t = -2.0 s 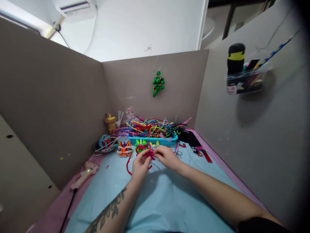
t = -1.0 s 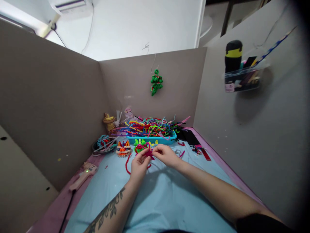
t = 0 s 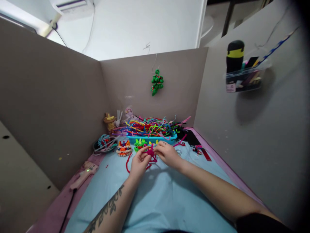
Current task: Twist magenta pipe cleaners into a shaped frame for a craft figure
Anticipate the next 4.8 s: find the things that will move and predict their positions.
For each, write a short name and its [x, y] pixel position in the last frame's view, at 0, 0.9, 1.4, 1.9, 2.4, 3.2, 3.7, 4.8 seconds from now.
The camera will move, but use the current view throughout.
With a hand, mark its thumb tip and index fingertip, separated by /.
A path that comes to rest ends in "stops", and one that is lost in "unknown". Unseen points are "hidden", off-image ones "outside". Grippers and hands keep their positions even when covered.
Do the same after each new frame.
left hand: [152, 156]/[149, 148] [152, 156]/[147, 148] [151, 158]/[148, 149] [151, 158]/[148, 149] [150, 160]/[149, 151] [150, 159]/[149, 151] [149, 155]/[145, 147] [143, 151]/[141, 147]
right hand: [156, 152]/[153, 153] [155, 150]/[157, 155] [153, 153]/[155, 157] [156, 151]/[157, 155] [154, 154]/[155, 158] [154, 154]/[155, 158] [154, 152]/[155, 156] [166, 146]/[165, 146]

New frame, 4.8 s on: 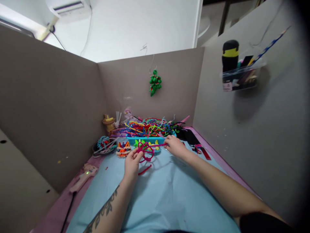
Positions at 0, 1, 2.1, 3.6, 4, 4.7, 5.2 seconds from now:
magenta pipe cleaner frame: [146, 151] [146, 150] [152, 156] [147, 151] [139, 148] [147, 152] [151, 154]
left hand: [142, 152]/[140, 148] [144, 152]/[141, 149] [150, 157]/[148, 152] [143, 152]/[141, 149] [134, 149]/[131, 149] [145, 154]/[143, 151] [147, 156]/[146, 153]
right hand: [165, 146]/[164, 147] [164, 140]/[164, 144] [153, 157]/[161, 160] [153, 151]/[155, 151] [166, 171]/[162, 166] [155, 155]/[153, 155] [157, 158]/[150, 156]

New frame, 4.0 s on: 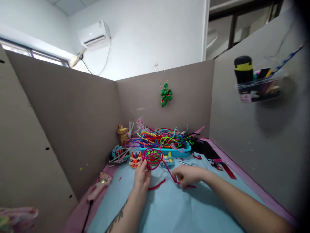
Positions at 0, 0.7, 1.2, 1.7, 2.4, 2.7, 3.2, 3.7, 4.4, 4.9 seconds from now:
magenta pipe cleaner frame: [153, 159] [162, 164] [165, 167] [166, 169] [171, 171] [171, 171] [168, 169] [166, 167] [166, 166] [163, 162]
left hand: [147, 160]/[145, 159] [160, 166]/[157, 163] [162, 168]/[160, 165] [163, 169]/[163, 166] [168, 173]/[166, 167] [168, 173]/[167, 167] [169, 174]/[169, 166] [167, 171]/[166, 165] [168, 173]/[167, 166] [163, 168]/[159, 163]
right hand: [182, 187]/[178, 181] [170, 168]/[168, 167] [172, 171]/[165, 168] [172, 175]/[164, 169] [173, 175]/[175, 177] [171, 172]/[173, 175] [171, 169]/[172, 172] [171, 169]/[169, 171] [171, 171]/[167, 171] [171, 169]/[168, 168]

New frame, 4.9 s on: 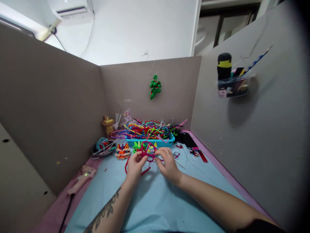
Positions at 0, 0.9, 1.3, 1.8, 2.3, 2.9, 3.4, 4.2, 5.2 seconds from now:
magenta pipe cleaner frame: [149, 152] [149, 154] [149, 155] [156, 164] [150, 156] [151, 158] [152, 159] [152, 153] [154, 161]
left hand: [148, 157]/[145, 153] [149, 158]/[147, 155] [149, 158]/[147, 154] [158, 169]/[157, 167] [150, 158]/[146, 154] [153, 162]/[149, 157] [153, 162]/[149, 156] [152, 159]/[148, 149] [152, 160]/[151, 153]
right hand: [156, 157]/[153, 157] [156, 160]/[153, 161] [153, 161]/[151, 164] [156, 155]/[155, 158] [155, 157]/[154, 158] [153, 161]/[157, 162] [153, 161]/[156, 161] [153, 156]/[155, 156] [156, 154]/[156, 154]

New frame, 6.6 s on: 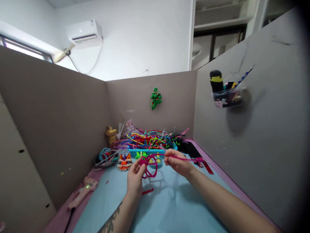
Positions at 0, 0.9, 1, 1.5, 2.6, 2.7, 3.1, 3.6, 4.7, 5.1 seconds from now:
left hand: [145, 164]/[141, 158] [147, 165]/[141, 160] [147, 165]/[142, 160] [150, 167]/[145, 162] stops
right hand: [169, 159]/[166, 158] [166, 156]/[165, 158] [165, 158]/[164, 160] [161, 163]/[162, 165] [155, 169]/[159, 171] [155, 169]/[159, 170] [155, 169]/[159, 171] [155, 167]/[158, 169] [161, 165]/[164, 161] [162, 166]/[164, 163]

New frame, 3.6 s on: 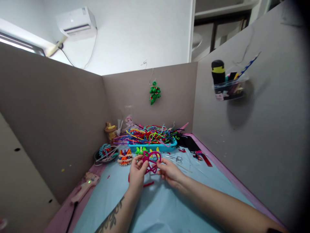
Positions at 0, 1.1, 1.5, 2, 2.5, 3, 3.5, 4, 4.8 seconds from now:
left hand: [147, 161]/[142, 157] [151, 163]/[146, 159] [149, 162]/[144, 157] [144, 159]/[138, 156] [149, 162]/[144, 157] [153, 166]/[148, 160] stops
right hand: [155, 162]/[158, 163] [161, 160]/[163, 155] [161, 161]/[163, 158] [159, 174]/[157, 173] [158, 159]/[158, 160] [158, 163]/[155, 165] [158, 165]/[154, 165] [158, 166]/[154, 165] [158, 167]/[152, 164]

